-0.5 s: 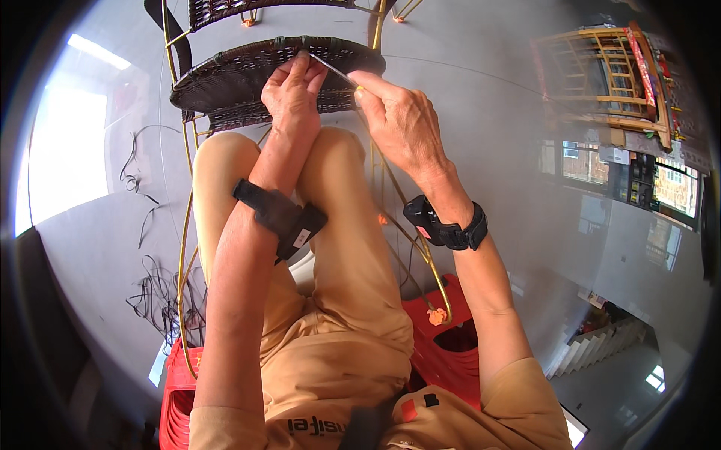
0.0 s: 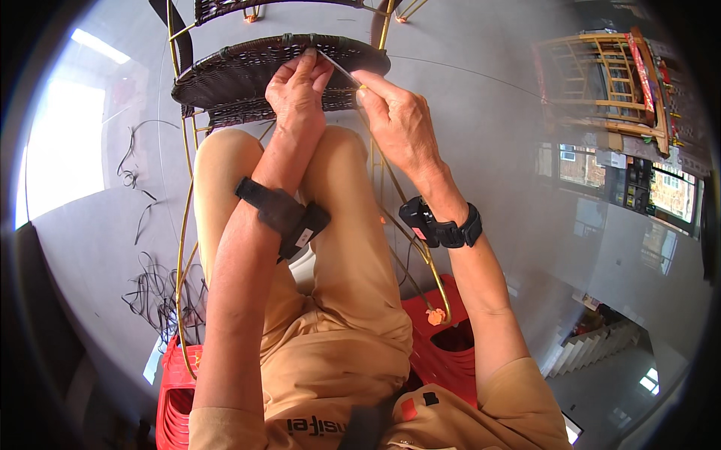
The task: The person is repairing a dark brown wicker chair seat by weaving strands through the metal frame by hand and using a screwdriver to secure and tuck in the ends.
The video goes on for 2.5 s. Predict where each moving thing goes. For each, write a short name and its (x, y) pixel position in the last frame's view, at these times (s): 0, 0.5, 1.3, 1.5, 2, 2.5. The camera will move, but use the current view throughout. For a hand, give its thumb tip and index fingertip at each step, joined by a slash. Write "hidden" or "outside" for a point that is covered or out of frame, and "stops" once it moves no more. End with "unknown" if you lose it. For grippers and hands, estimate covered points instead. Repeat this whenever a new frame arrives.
right hand: (364, 89)/(360, 77) (360, 91)/(357, 78) (360, 74)/(353, 65) (369, 79)/(363, 78) (363, 81)/(360, 76) (372, 88)/(369, 83)

